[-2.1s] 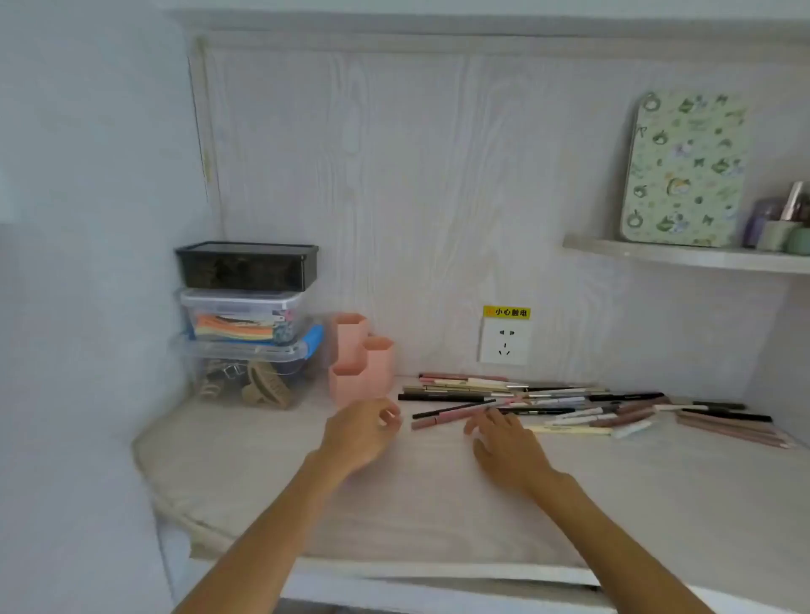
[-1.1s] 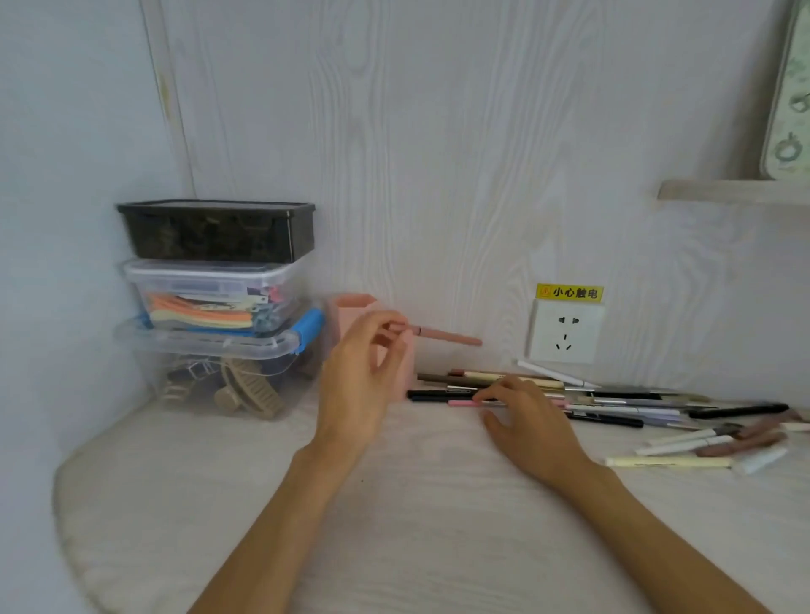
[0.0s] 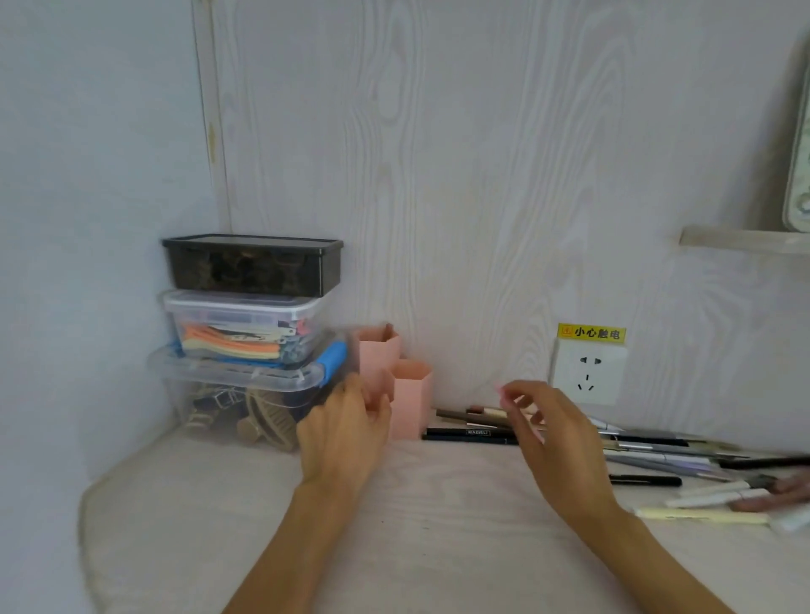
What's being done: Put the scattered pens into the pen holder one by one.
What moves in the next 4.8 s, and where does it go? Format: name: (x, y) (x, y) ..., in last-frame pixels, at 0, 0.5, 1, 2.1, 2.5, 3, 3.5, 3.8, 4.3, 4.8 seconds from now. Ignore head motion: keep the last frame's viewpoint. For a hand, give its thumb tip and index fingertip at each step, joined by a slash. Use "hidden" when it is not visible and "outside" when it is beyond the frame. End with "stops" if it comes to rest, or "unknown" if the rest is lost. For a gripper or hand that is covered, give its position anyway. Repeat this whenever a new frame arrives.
pink hexagonal pen holder: (394, 386) (394, 386) (394, 386) (394, 386) (394, 386) (421, 398) (433, 408) (428, 404) (425, 403) (461, 409)
pink and silver pen: (506, 400) (560, 384) (409, 328) stops
slim dark blue pen: (468, 439) (468, 439) (468, 439) (494, 454) (387, 320) (406, 342) stops
black pen with white lettering: (471, 432) (471, 432) (471, 432) (510, 448) (498, 452) (506, 431) (536, 391) (504, 288) (437, 340) (437, 340)
glossy black pen: (639, 480) (639, 480) (639, 480) (639, 480) (639, 480) (639, 480) (639, 480) (639, 480) (639, 480) (616, 491)
left hand: (383, 388)/(366, 395) (409, 402)/(399, 418) (413, 398)/(400, 404) (435, 416)/(443, 416) (370, 300)/(366, 292) (404, 393)/(346, 368) (431, 412)/(400, 394) (429, 411)/(399, 392) (428, 414)/(389, 381) (508, 461)/(503, 449)
right hand: (503, 403)/(502, 395) (598, 362)/(623, 345) (423, 296)/(421, 266) (488, 437)/(494, 444) (479, 446)/(491, 448) (491, 428)/(492, 428) (536, 377)/(534, 358) (527, 277)/(568, 246) (470, 362)/(465, 330) (656, 523)/(613, 500)

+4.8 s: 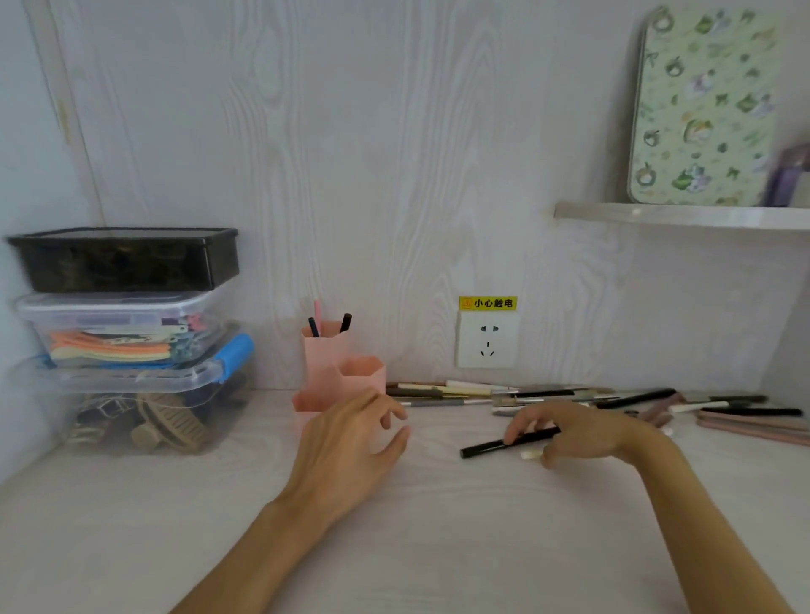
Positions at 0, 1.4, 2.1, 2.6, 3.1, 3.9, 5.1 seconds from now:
pink hexagonal pen holder: (339, 376) (339, 376) (334, 394) (327, 405) (318, 401) (330, 392) (298, 396)
glossy black pen: (510, 442) (296, 324) (303, 328) stops
cream yellow pen: (537, 453) (494, 432) (432, 398) (299, 392) (298, 377) (296, 360) (252, 393)
left hand: (410, 430)/(404, 419) (297, 325)/(279, 310) (339, 391)/(295, 363) (337, 421)/(306, 395) (328, 385)/(315, 382) (318, 396)/(304, 382) (258, 400)/(268, 378)
right hand: (540, 464)/(505, 450) (474, 423)/(462, 416) (444, 403)/(434, 384) (319, 390)/(314, 381) (316, 392)/(306, 364) (407, 410)/(392, 384) (414, 402)/(397, 384)

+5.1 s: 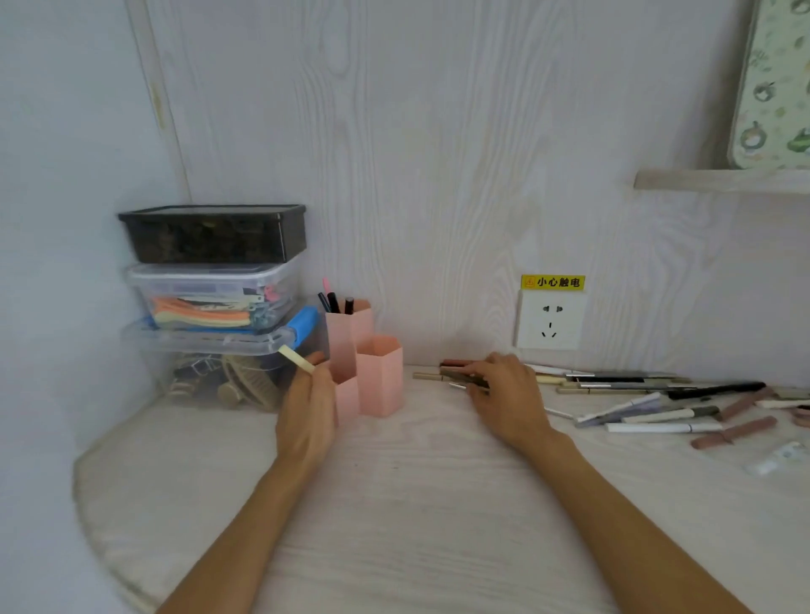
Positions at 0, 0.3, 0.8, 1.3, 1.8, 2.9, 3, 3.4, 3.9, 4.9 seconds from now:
pink hexagonal pen holder: (362, 365) (369, 367) (367, 363) (368, 366) (366, 367) (385, 356) stops
dark brown pen: (466, 376) (476, 314) (387, 270) (392, 300) (376, 307) hidden hidden hidden hidden hidden
slim gold pen: (437, 376) (437, 376) hidden hidden hidden (479, 373) (486, 362) (523, 352) (472, 380) (472, 384)
slim grey and silver pen: (471, 387) (471, 387) (471, 387) (471, 387) (471, 387) (471, 387) (471, 387) (519, 400) (414, 327) (374, 305)
left hand: (325, 366)/(332, 348) (327, 360)/(330, 356) (312, 356)/(329, 364) (323, 358)/(337, 364) (340, 363)/(331, 356) (452, 398)/(465, 377) (457, 394)/(472, 365) (449, 400)/(457, 396) (352, 287)/(347, 277) (347, 264)/(338, 257)
right hand: (470, 378)/(454, 360) (484, 299)/(503, 271) (397, 258)/(416, 221) (399, 287)/(408, 241) (373, 305)/(362, 294) (497, 379)/(494, 373) (503, 368)/(501, 361) (538, 345)/(533, 337) (485, 388)/(488, 385) (484, 390)/(487, 387)

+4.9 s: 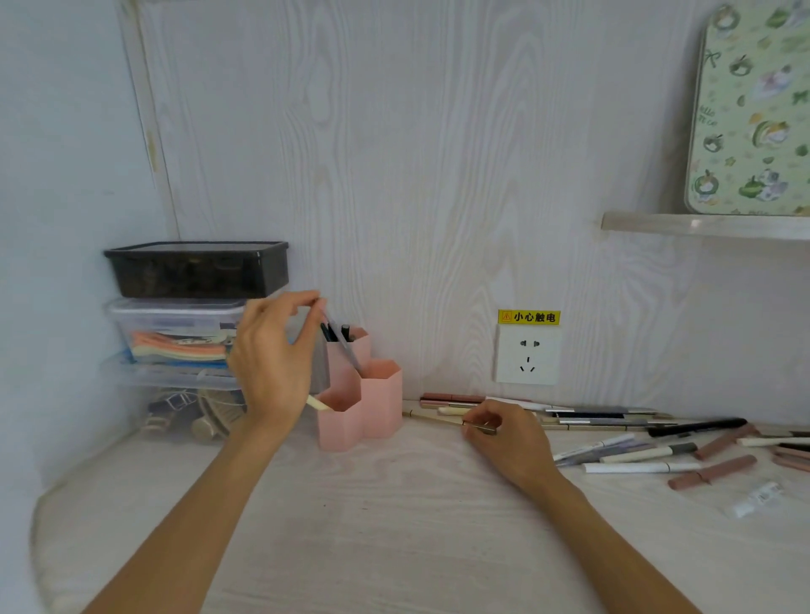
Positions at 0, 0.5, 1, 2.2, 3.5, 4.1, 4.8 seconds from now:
slim gold pen: (449, 420) (449, 422) (449, 409) (375, 326) hidden hidden hidden
slim grey and silver pen: (342, 343) (333, 333) (332, 329) (332, 329) hidden hidden hidden
metallic rose gold pen: hidden hidden hidden hidden (445, 432) (327, 297) (348, 318)
left hand: (322, 302)/(314, 294) (324, 322)/(320, 311) (346, 396)/(297, 374) (368, 422)/(337, 386) (414, 429)/(416, 431) (289, 249)/(286, 244) (378, 355)/(373, 335)
right hand: (462, 427)/(464, 424) (462, 427)/(462, 424) (468, 411)/(462, 405) (433, 322)/(427, 308) (468, 427)/(448, 412) (444, 448)/(429, 433) (436, 444)/(431, 437)

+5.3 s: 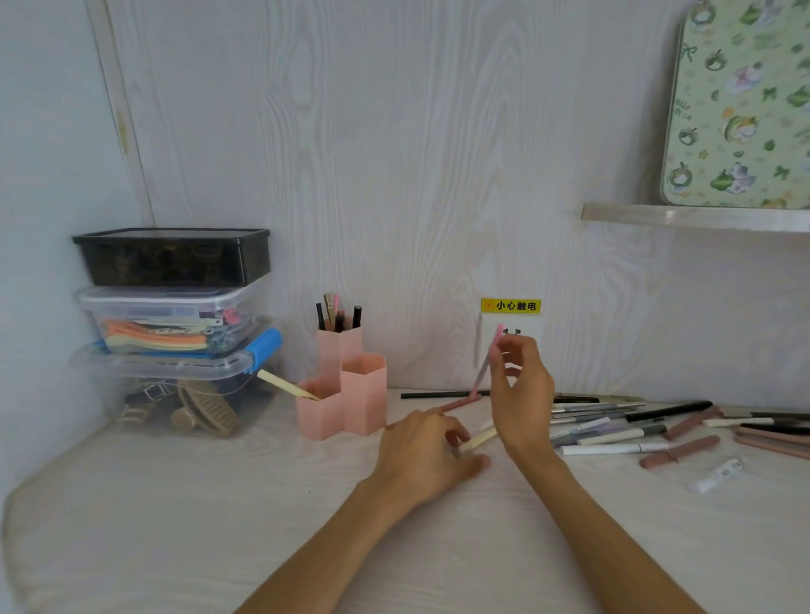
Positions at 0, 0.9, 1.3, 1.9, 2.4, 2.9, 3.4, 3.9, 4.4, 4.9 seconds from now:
cream yellow pen: (287, 385) (287, 385) (287, 385) (287, 385) (287, 385) (287, 385) (287, 385) (287, 385) (287, 385) (305, 385)
pink and silver pen: (487, 360) (391, 273) (358, 309) stops
cream yellow pen: (481, 438) (378, 453) (375, 448) (344, 411) (285, 374) (315, 362) (303, 366) stops
slim reddish pink pencil: (453, 405) (453, 405) (453, 405) (426, 421) (411, 422) (407, 424) (394, 393) (306, 298) (319, 307) (330, 319)
white pen: (510, 403) (510, 403) (510, 403) (510, 403) (510, 403) (510, 403) (510, 403) (486, 405) (462, 408) (463, 408)
left hand: (492, 452)/(473, 431) (340, 454)/(339, 442) (339, 447)/(337, 438) (325, 398)/(312, 372) (265, 351)/(251, 347) (310, 346)/(295, 324) (378, 385)/(370, 380) (274, 280)/(273, 275) (313, 292)/(308, 294) (312, 363)/(288, 370)
right hand: (494, 346)/(494, 341) (416, 252)/(433, 225) (353, 318)/(359, 295) (420, 420)/(408, 417) (424, 419)/(411, 414) (416, 422)/(407, 421) (403, 400)/(392, 396) (468, 410)/(474, 404) (456, 421)/(432, 404) (459, 412)/(442, 393)

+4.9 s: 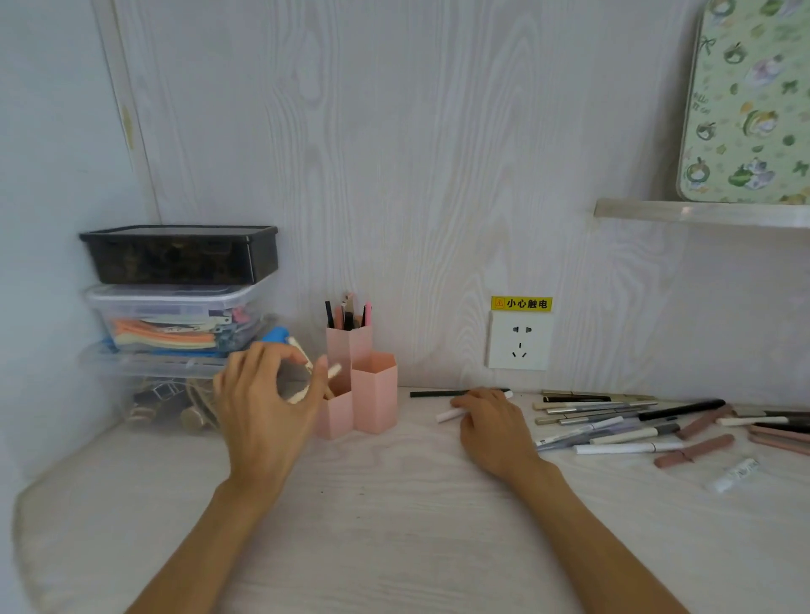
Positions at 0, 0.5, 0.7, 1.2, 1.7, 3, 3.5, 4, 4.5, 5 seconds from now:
cream yellow pen: (314, 385) (268, 507) (268, 507) (268, 507) (268, 507) (268, 507) (268, 507) (268, 507) (292, 499) (295, 331)
white pen: (471, 408) (457, 411) (457, 360) (374, 329) (392, 350) stops
dark green pencil: (458, 392) (458, 392) (458, 392) (458, 392) (458, 392) (322, 330) (306, 275) (331, 313) (327, 319) (327, 319)
left hand: (322, 362)/(297, 369) (308, 383)/(310, 402) (312, 381)/(304, 396) (325, 381)/(317, 395) (350, 410)/(345, 413) (288, 303)/(287, 296) (297, 231)/(273, 223) (332, 323)/(330, 301) (298, 504)/(305, 485) (293, 323)/(286, 325)
right hand: (468, 411)/(450, 393) (457, 407)/(451, 402) (455, 366)/(455, 360) (370, 312)/(376, 284) (425, 348)/(416, 322) (381, 413)/(388, 355) (382, 425)/(390, 357) stops

